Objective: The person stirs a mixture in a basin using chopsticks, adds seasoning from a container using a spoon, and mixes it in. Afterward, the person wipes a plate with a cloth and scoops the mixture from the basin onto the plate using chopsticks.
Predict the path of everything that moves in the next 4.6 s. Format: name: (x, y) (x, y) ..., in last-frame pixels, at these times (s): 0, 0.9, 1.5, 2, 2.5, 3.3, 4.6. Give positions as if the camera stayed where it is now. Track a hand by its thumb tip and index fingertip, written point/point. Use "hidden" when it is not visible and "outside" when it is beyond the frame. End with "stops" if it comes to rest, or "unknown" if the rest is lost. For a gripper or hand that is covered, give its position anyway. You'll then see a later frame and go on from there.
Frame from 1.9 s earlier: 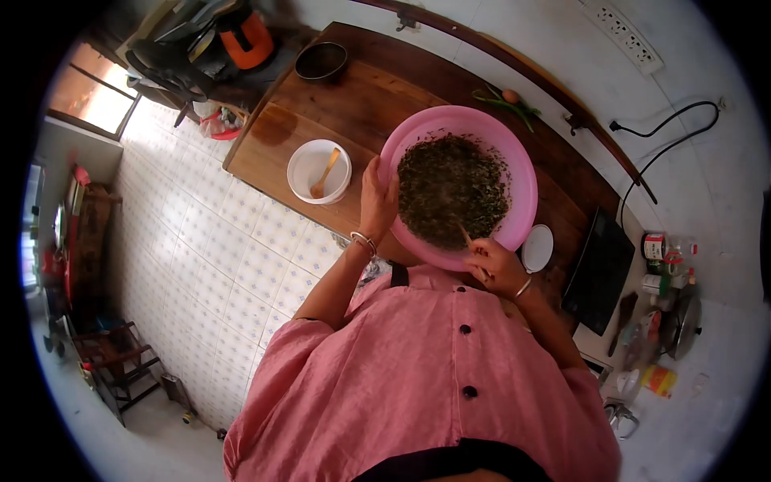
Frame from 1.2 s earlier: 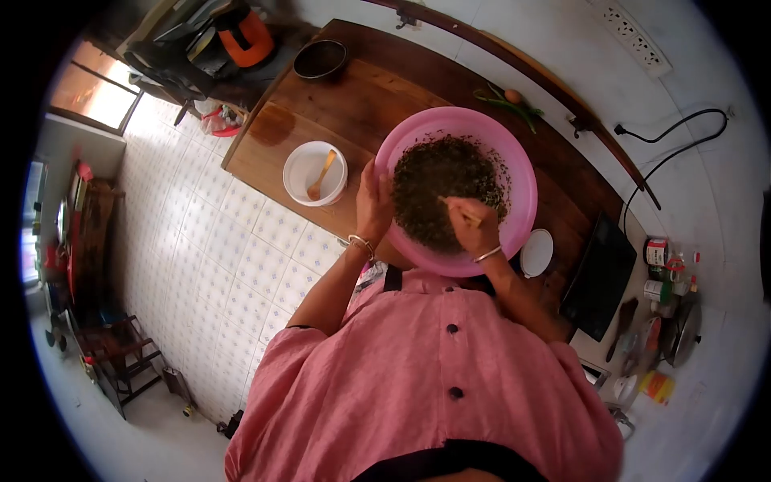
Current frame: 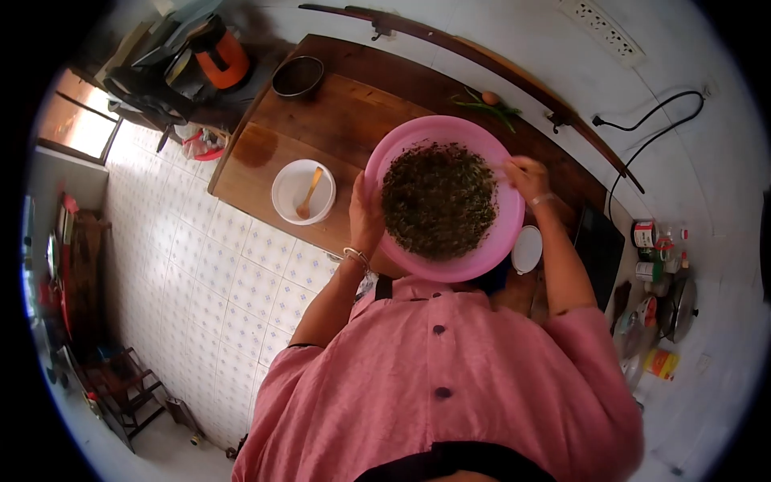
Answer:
pair of wooden chopsticks: (506, 167) (464, 184) (473, 185) (480, 183) (475, 188) (467, 197) (439, 149)
right hand: (506, 164)/(505, 165) (456, 178)/(452, 176) (467, 176)/(463, 178) (480, 178)/(475, 178) (430, 170)/(437, 165) (465, 186)/(460, 185) (439, 148)/(440, 150)

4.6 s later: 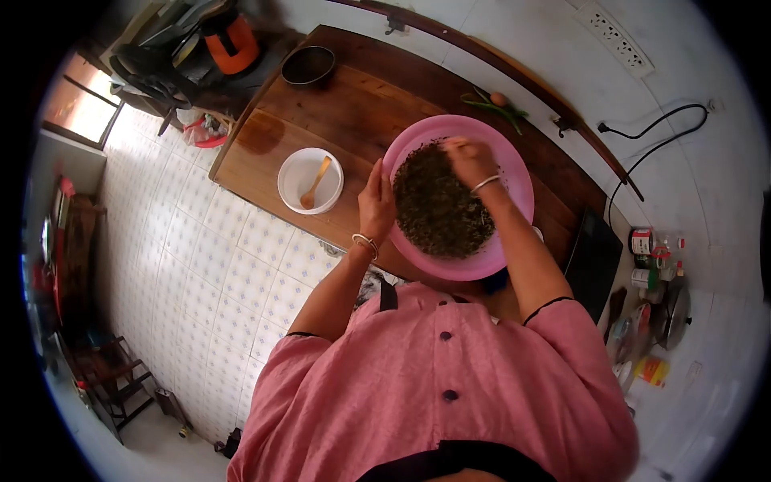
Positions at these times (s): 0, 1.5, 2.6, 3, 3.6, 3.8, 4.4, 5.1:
pair of wooden chopsticks: (451, 145) (512, 195) (520, 232) (468, 187) (466, 227) (441, 210) (455, 193) (494, 262)
right hand: (451, 144)/(451, 146) (505, 191)/(502, 187) (530, 231)/(527, 232) (463, 183)/(460, 178) (457, 227)/(453, 222) (445, 221)/(443, 212) (443, 182)/(442, 185) (493, 256)/(487, 255)

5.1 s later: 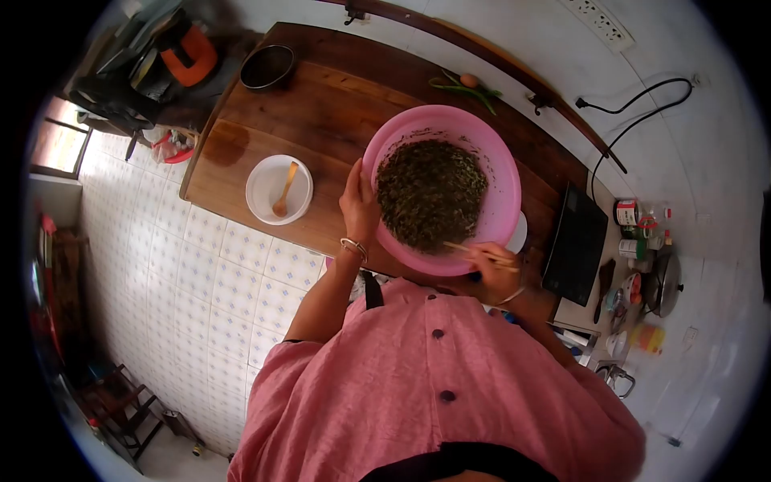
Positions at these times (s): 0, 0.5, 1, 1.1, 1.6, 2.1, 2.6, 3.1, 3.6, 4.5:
pink plastic basin: (441, 190) (444, 196) (446, 196) (447, 197) (451, 198) (451, 198) (452, 197) (461, 193) (467, 184) (461, 186)
pair of wooden chopsticks: (477, 254) (514, 187) (499, 217) (494, 186) (427, 211) (422, 171) (499, 195) (540, 192) (651, 283) (529, 191)
left hand: (365, 172)/(362, 158) (368, 193)/(361, 179) stops
right hand: (475, 249)/(469, 248) (513, 180)/(509, 179) (497, 221)/(492, 215) (491, 186)/(489, 182) (439, 218)/(434, 210) (430, 174)/(426, 169) (505, 187)/(499, 187) (587, 190)/(571, 191) (678, 181)/(679, 204) (539, 182)/(529, 179)

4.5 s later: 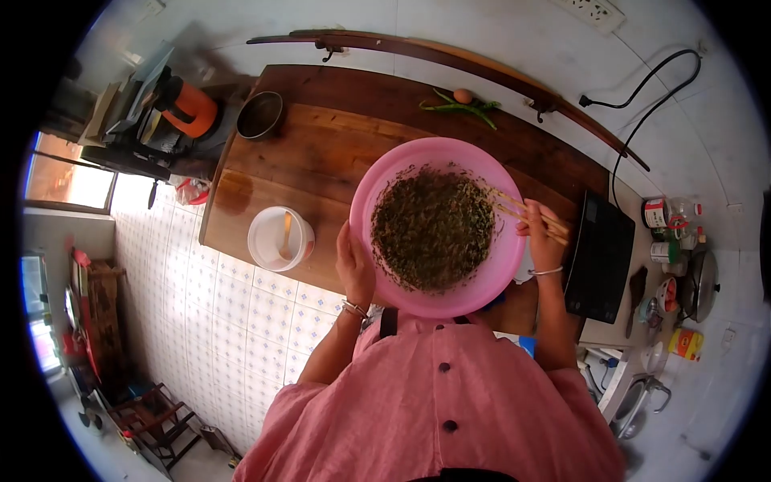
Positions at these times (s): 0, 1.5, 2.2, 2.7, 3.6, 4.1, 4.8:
pair of wooden chopsticks: (528, 216) (463, 153) (437, 283) stops
round white lid: (524, 269) (524, 269) (524, 269) (529, 253) (418, 196) (273, 240) (272, 226)
left hand: (353, 237)/(347, 222) (353, 237)/(345, 221) (354, 236)/(350, 221) (345, 239)/(346, 224) (249, 265)/(248, 257) (246, 258)/(243, 247) (254, 243)/(245, 230)
right hand: (534, 207)/(526, 203) (460, 148)/(459, 151) (436, 294)/(431, 282) (519, 281)/(524, 262) (440, 198)/(446, 184) (293, 222)/(295, 212) (287, 211)/(284, 195)

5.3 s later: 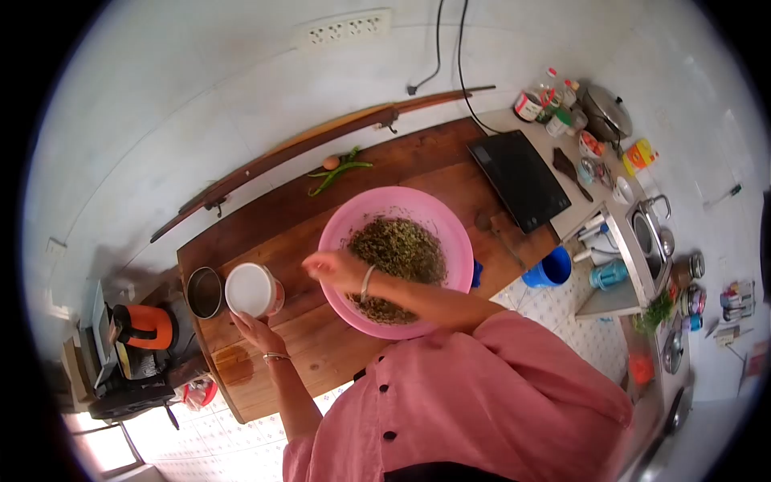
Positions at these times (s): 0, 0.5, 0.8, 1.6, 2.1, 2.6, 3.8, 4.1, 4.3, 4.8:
left hand: (239, 312)/(233, 305) (322, 313)/(329, 308) (343, 307)/(343, 304) (347, 302)/(337, 298) (388, 344)/(395, 342) (573, 379)/(570, 379) (676, 323)/(675, 325) (682, 312)/(680, 314) (682, 307)/(681, 308) (679, 302)/(677, 303)
right hand: (311, 270)/(307, 265) (473, 280)/(469, 264) (446, 316)/(438, 311) (445, 261)/(445, 265) (439, 336)/(438, 317) (575, 396)/(576, 384) (690, 354)/(689, 352) (695, 330)/(693, 328) (692, 318)/(689, 318) (690, 312)/(688, 310)

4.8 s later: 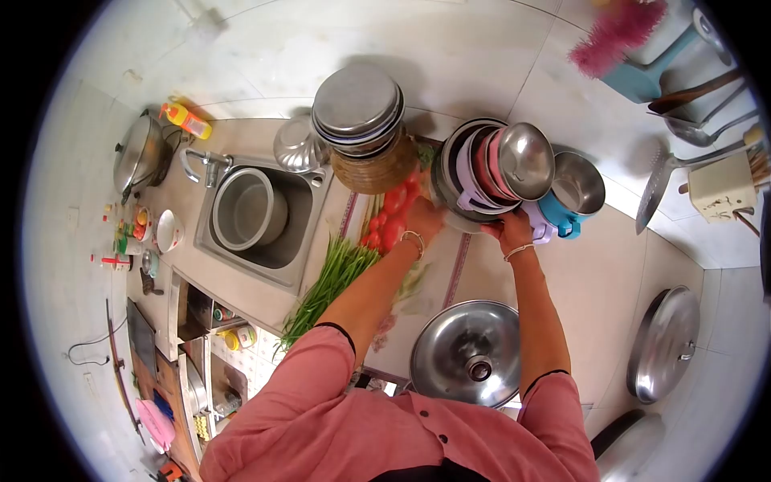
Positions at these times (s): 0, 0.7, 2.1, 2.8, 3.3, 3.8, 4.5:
white plate with red flowers: (464, 218) (448, 217) (232, 354) (208, 411) (197, 402) (182, 436) (192, 453)
stack of metal and coloured bowls: (495, 169) (502, 170) (489, 176) (471, 198) (471, 199) (216, 470) hidden
left hand: (444, 206)/(436, 216) (435, 220)/(438, 210) (241, 378)/(243, 364) (225, 430)/(224, 420) (217, 423)/(214, 414) (202, 451)/(199, 445) (199, 469)/(198, 462)
right hand: (499, 207)/(495, 198) (511, 204)/(508, 195) (520, 206)/(514, 200) (474, 217)/(469, 213) (497, 230)/(493, 226) (185, 402)/(187, 391) (185, 432)/(191, 433)

